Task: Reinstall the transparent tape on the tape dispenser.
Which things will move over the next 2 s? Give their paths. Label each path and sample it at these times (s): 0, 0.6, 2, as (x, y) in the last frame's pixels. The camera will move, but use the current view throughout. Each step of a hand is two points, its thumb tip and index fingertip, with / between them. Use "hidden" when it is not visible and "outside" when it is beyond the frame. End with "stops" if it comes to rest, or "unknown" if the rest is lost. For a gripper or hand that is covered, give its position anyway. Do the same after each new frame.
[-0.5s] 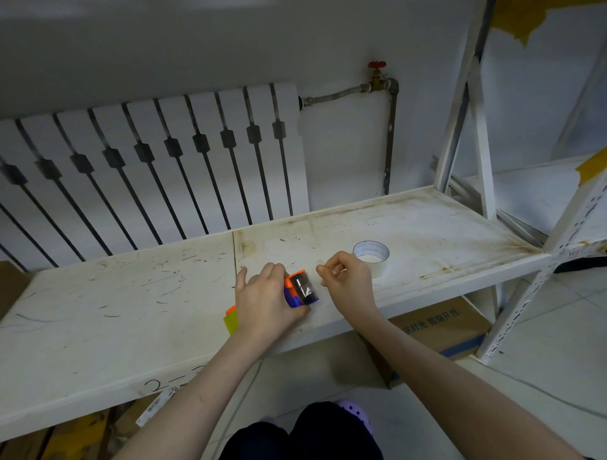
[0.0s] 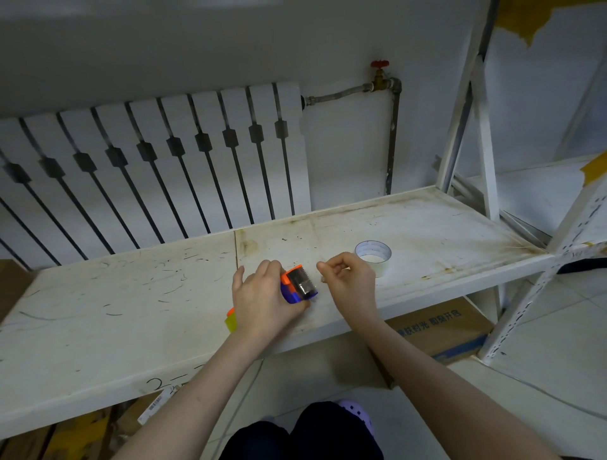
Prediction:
blue and orange tape dispenser with tape roll: (287, 291) (281, 291) (290, 273)
left hand: (309, 296)/(281, 282) (302, 304)/(274, 286) (278, 236)/(263, 248)
right hand: (320, 263)/(326, 271) (306, 270)/(310, 282) (296, 263)/(294, 241)

